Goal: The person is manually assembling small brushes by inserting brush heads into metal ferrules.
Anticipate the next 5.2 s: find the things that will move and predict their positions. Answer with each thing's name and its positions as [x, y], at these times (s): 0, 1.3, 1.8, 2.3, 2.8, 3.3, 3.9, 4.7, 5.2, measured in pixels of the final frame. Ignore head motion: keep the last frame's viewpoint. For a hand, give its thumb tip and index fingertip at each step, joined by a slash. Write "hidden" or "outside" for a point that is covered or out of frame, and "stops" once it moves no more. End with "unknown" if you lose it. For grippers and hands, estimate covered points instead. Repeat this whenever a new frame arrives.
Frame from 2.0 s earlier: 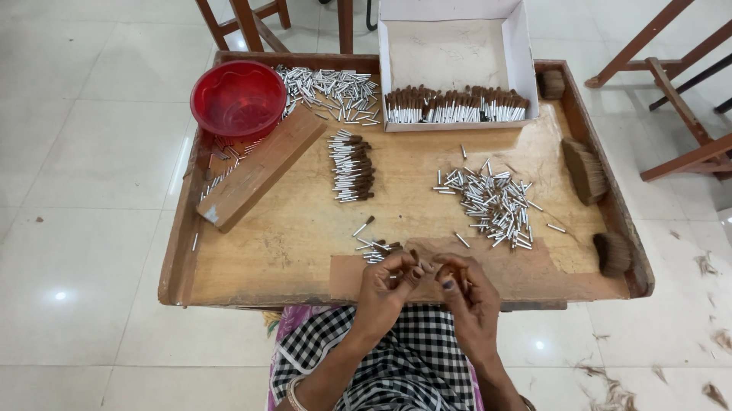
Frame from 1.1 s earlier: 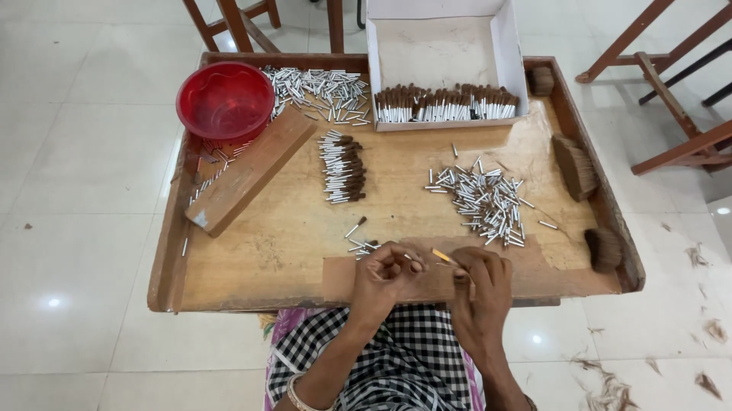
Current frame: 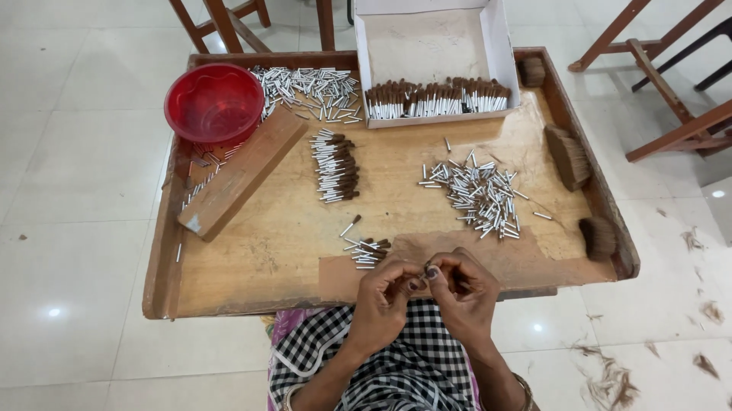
thin wooden stick tool: hidden [470, 269] [472, 271] [461, 211] [456, 240] [434, 257] [477, 257] [423, 258] [429, 266]
brush head in metal ferrule: [421, 275] [423, 266] [424, 265] [388, 273] hidden hidden hidden hidden hidden
brush head in metal ferrule: hidden hidden hidden hidden [416, 243] [408, 247] [426, 257] hidden hidden
brush head in metal ferrule: hidden hidden hidden hidden hidden [412, 267] [411, 267] [411, 266] [399, 256]
left hand: [419, 282]/[426, 276] [421, 279]/[425, 274] [423, 278]/[423, 273] [376, 259]/[380, 242] [416, 244]/[418, 241] [417, 249]/[418, 246] [424, 268]/[431, 254] [409, 271]/[404, 253] [407, 260]/[407, 257]
right hand: [432, 269]/[430, 265] [434, 269]/[429, 261] [428, 271]/[427, 260] [473, 227]/[469, 213] [457, 256]/[456, 242] [453, 262]/[444, 252] [439, 255]/[433, 251] [433, 268]/[431, 257] [451, 273]/[444, 264]

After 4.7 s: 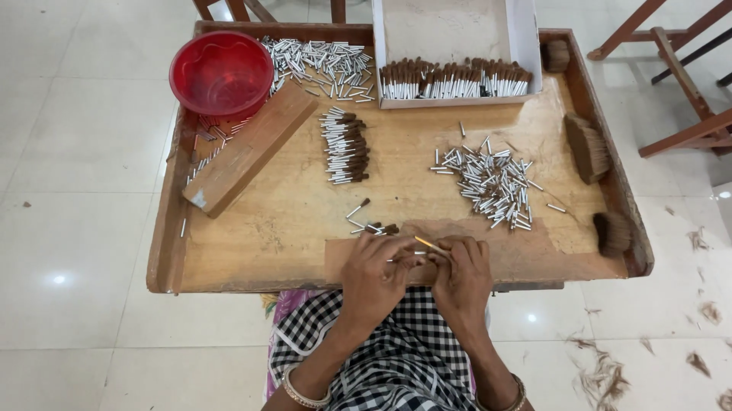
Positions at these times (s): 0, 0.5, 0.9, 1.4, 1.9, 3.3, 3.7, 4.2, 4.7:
thin wooden stick tool: [431, 245] [437, 254] [445, 248] [481, 268] hidden [462, 242] [492, 256] [464, 243] [464, 255]
brush head in metal ferrule: [419, 253] [407, 243] [412, 244] [432, 255] [395, 260] hidden hidden hidden hidden
brush head in metal ferrule: hidden hidden hidden hidden hidden [434, 242] [444, 243] [395, 259] hidden
left hand: [417, 259]/[413, 240] [415, 247]/[414, 244] [415, 248]/[417, 243] [430, 270]/[432, 263] [385, 245]/[394, 232] [431, 248]/[431, 239] [436, 261]/[441, 247] [382, 245]/[394, 232] [426, 250]/[433, 248]
right hand: [440, 256]/[439, 246] [460, 263]/[453, 253] [449, 257]/[445, 250] [446, 259]/[439, 250] [476, 201]/[472, 187] [460, 247]/[458, 236] [453, 245]/[446, 238] [470, 256]/[459, 243] [449, 254]/[448, 240]

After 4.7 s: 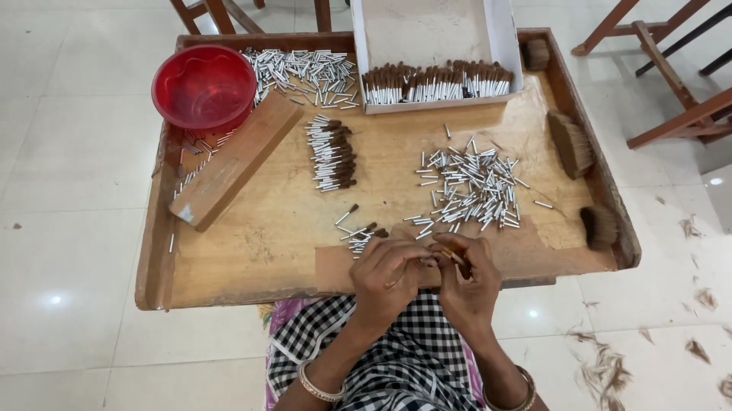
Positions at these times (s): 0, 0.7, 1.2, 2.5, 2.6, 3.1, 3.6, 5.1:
thin wooden stick tool: [453, 256] [427, 252] [478, 259] [431, 253] [429, 254] [430, 259] [433, 261] [411, 253]
brush head in metal ferrule: [432, 256] [398, 244] [425, 255] hidden hidden hidden hidden hidden
brush head in metal ferrule: hidden hidden hidden [394, 244] [396, 246] [402, 251] [392, 250] [382, 263]
left hand: [414, 253]/[420, 250] [406, 246]/[406, 245] [421, 266]/[425, 256] [404, 247]/[402, 245] [405, 248]/[403, 246] [408, 252]/[409, 249] [405, 254]/[404, 254] [367, 253]/[375, 242]
right hand: [438, 255]/[436, 241] [447, 255]/[440, 247] [435, 254]/[429, 248] [456, 260]/[448, 250] [458, 263]/[446, 253] [454, 266]/[443, 256] [458, 269]/[446, 258] [425, 253]/[418, 246]

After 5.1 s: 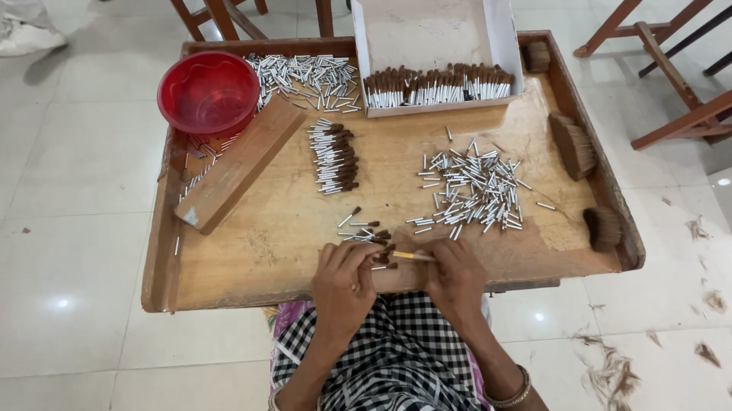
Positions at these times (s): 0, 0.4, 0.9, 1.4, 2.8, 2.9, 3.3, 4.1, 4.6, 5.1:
thin wooden stick tool: [413, 256] [459, 251] [420, 249] hidden [418, 213] [424, 220] [440, 244] [481, 259] [441, 271] [417, 255]
brush head in metal ferrule: hidden [433, 262] [389, 240] [426, 256] hidden hidden hidden hidden hidden hidden
brush head in metal ferrule: hidden hidden hidden hidden hidden hidden [401, 234] [430, 255] [404, 254] hidden
left hand: [369, 256]/[378, 245] [429, 262]/[421, 253] [399, 245]/[396, 241] [416, 262]/[418, 253] [409, 244]/[413, 227] [424, 246]/[416, 228] [410, 237]/[408, 231] [423, 268]/[429, 256] [414, 265]/[417, 264] [405, 255]/[411, 241]
right hand: [427, 256]/[420, 249] [441, 257]/[438, 249] [452, 258]/[437, 246] [433, 259]/[430, 251] [445, 237]/[437, 219] [442, 241]/[434, 225] [463, 253]/[454, 243] [435, 254]/[433, 249] [424, 262]/[423, 261] [438, 250]/[428, 241]

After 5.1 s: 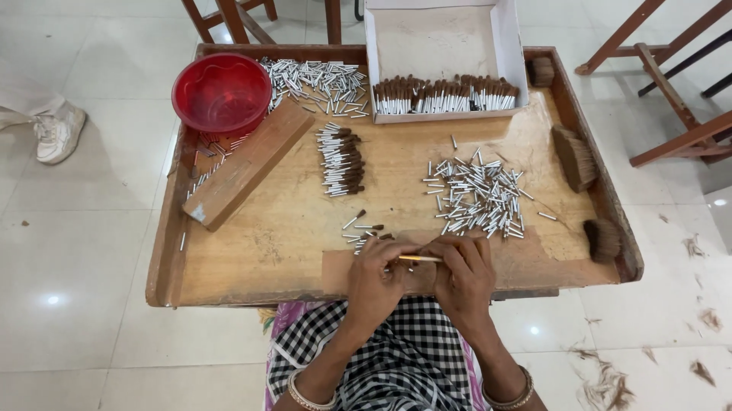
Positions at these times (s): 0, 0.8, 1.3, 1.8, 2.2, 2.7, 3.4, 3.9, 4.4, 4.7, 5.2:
thin wooden stick tool: [420, 258] [425, 261] [423, 263] [420, 266] [418, 268] [436, 262] [456, 265] [446, 252] [471, 233] [437, 235] [433, 251]
brush head in metal ferrule: hidden [395, 249] [421, 262] [401, 251] [384, 270] hidden hidden hidden hidden hidden hidden
brush head in metal ferrule: hidden [409, 269] [409, 269] [409, 269] [413, 268] [419, 266] [411, 255] [406, 253] [388, 268] hidden hidden
left hand: [408, 258]/[414, 244] [408, 254]/[404, 251] [411, 269]/[415, 257] [406, 264]/[412, 261] [366, 246]/[372, 235] [408, 260]/[414, 258] [406, 262]/[410, 251] [415, 266]/[418, 267] [363, 257]/[376, 240] [423, 250]/[426, 238] [412, 245]/[410, 246]
right hand: [441, 254]/[431, 244] [449, 268]/[441, 259] [427, 261]/[425, 252] [430, 262]/[420, 250] [422, 272]/[421, 261] [440, 269]/[438, 251] [437, 266]/[435, 255] [435, 261]/[422, 251] [460, 244]/[472, 239] [455, 252]/[452, 238] [457, 262]/[448, 251]

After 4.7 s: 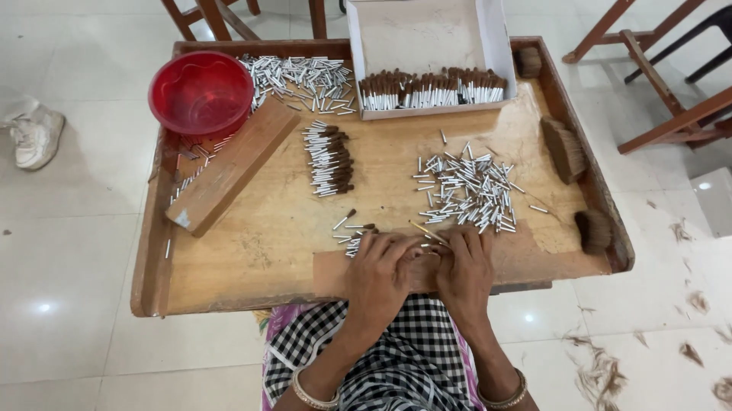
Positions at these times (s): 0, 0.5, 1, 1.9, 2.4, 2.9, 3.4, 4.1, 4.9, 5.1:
thin wooden stick tool: [429, 233] [425, 250] [424, 255] [440, 254] [449, 254] [437, 233] [426, 257] [428, 245] [431, 232] [418, 210]
brush head in metal ferrule: hidden [392, 239] [395, 244] [412, 255] [402, 251] [382, 269] hidden hidden hidden hidden
brush head in metal ferrule: hidden [428, 240] [428, 240] [428, 240] [430, 241] [432, 242] [388, 244] [423, 260] [382, 271] [382, 271]
left hand: [415, 250]/[417, 237] [403, 245]/[402, 245] [408, 249]/[406, 248] [404, 263]/[410, 255] [408, 267]/[412, 261] [365, 258]/[373, 241] [398, 248]/[397, 248] [415, 271]/[417, 261] [358, 258]/[369, 243] [373, 255]/[381, 237]
right hand: [447, 249]/[444, 235] [449, 260]/[440, 249] [447, 265]/[436, 255] [427, 264]/[425, 250] [431, 260]/[420, 249] [444, 250]/[449, 236] [448, 266]/[440, 258] [431, 265]/[427, 254] [446, 244]/[441, 231] [443, 226]/[436, 212]

